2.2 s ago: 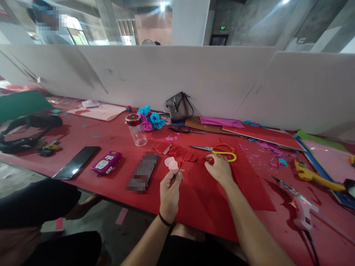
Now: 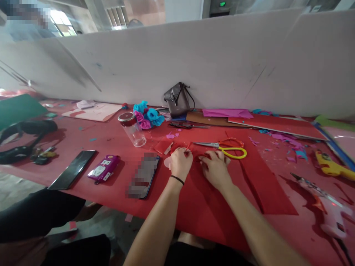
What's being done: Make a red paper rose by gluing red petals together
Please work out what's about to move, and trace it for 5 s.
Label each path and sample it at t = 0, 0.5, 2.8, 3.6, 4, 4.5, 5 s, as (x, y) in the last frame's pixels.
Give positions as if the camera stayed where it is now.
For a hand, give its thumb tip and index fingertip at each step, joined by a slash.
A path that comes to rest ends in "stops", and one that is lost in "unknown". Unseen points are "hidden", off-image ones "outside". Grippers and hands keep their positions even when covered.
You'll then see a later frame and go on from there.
left hand: (188, 153)/(190, 154) (192, 157)/(195, 160) (191, 156)/(191, 151) (193, 157)/(195, 157) stops

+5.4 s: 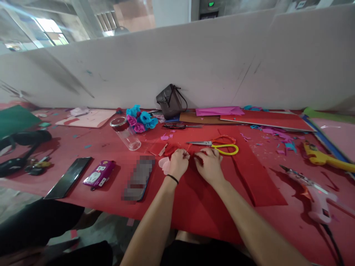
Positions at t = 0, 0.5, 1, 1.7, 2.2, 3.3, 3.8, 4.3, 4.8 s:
thin stick with red paper bud: (187, 149) (184, 147) (184, 147) (184, 148) (183, 148) hidden (188, 148) (176, 141) (190, 153)
red paper petal: (192, 155) (192, 155) (198, 157) (192, 155) (195, 153) (211, 147) (208, 152) (205, 152) (201, 153)
right hand: (196, 158)/(194, 156) (193, 157)/(193, 155) (197, 157)/(196, 158) (193, 158)/(192, 155) (197, 154)/(194, 154) (214, 147)/(216, 148) (214, 148)/(214, 149) (210, 149)/(211, 149) (202, 153)/(205, 157)

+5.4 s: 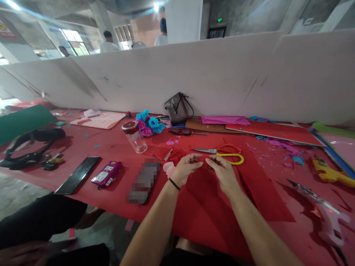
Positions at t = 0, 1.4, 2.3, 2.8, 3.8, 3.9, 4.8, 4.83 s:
thin stick with red paper bud: (198, 158) (202, 153) (198, 154) (201, 152) (196, 153) stops
red paper petal: (204, 159) (211, 157) (208, 158) (212, 157) (225, 156) (222, 156) (211, 158) (211, 158)
left hand: (205, 164)/(203, 158) (207, 158)/(210, 163) (207, 159)/(204, 162) (204, 155)/(204, 158) (196, 156)/(195, 155) stops
right hand: (204, 159)/(207, 160) (213, 154)/(214, 154) (208, 156)/(209, 157) (213, 153)/(214, 155) (228, 153)/(232, 160) (225, 154)/(229, 159) (212, 156)/(213, 157) (212, 155)/(213, 156)

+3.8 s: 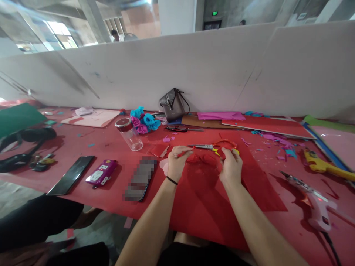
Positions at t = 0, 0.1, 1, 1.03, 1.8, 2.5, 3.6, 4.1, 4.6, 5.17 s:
pink hot glue gun: (316, 202) (316, 202) (316, 202) (316, 202) (316, 202) (316, 202) (316, 202) (316, 202) (292, 204) (261, 205)
thin stick with red paper bud: (191, 149) (191, 149) (190, 147) (190, 146) (201, 155) (199, 153) (199, 155) (197, 160) (192, 180) (194, 177)
red paper petal: (220, 151) (218, 151) (207, 153) (207, 153) (206, 154) (204, 152) (204, 153) (206, 161) (194, 189) (199, 185)
left hand: (192, 152)/(191, 151) (192, 152)/(191, 151) (192, 151)/(191, 151) (192, 151)/(190, 150) (204, 159)/(199, 155) (202, 157)/(197, 158) (203, 157)/(198, 154) (203, 164)/(201, 159) (197, 181)/(196, 181) (197, 180)/(196, 181)
right hand: (223, 148)/(228, 154) (220, 149)/(224, 154) (208, 151)/(209, 152) (207, 150)/(209, 151) (208, 152)/(209, 155) (207, 152)/(205, 154) (207, 153)/(210, 159) (227, 170)/(225, 168) unknown

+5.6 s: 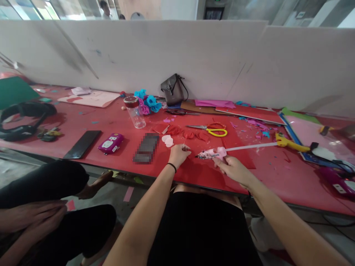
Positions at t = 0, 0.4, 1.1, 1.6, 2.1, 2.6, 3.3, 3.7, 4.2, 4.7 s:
pink hot glue gun: (216, 154) (211, 153) (213, 152) (218, 150) (260, 148) stops
thin stick with red paper bud: (189, 150) (189, 151) (189, 151) (188, 150) (188, 146) (195, 140) (199, 128) (197, 128) (198, 131) (198, 131)
red paper petal: (192, 155) (192, 156) (192, 155) (191, 155) (191, 151) (197, 141) (205, 127) (204, 128) stops
left hand: (190, 153)/(190, 151) (190, 153)/(190, 152) (189, 154)/(191, 152) (189, 154)/(190, 151) (190, 149)/(191, 147) (196, 143)/(194, 138) (200, 130)/(202, 133) (197, 131)/(199, 133) stops
right hand: (212, 159)/(216, 167) (207, 158)/(213, 166) (209, 157)/(215, 163) (215, 154)/(219, 161) (259, 145)/(261, 150) (196, 142)/(194, 143) (210, 123)/(211, 123) (208, 123)/(209, 124) stops

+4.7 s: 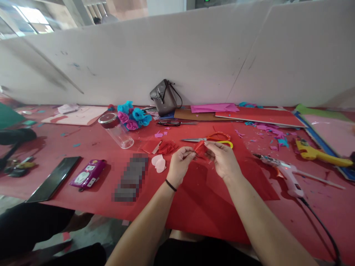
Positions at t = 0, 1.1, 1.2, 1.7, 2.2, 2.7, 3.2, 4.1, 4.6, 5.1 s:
right hand: (204, 143)/(205, 143) (204, 143)/(205, 143) (204, 144)/(205, 143) (205, 143)/(204, 143) (200, 150)/(200, 148) (201, 150)/(201, 149) (200, 151)/(201, 150) (201, 146)/(202, 151) stops

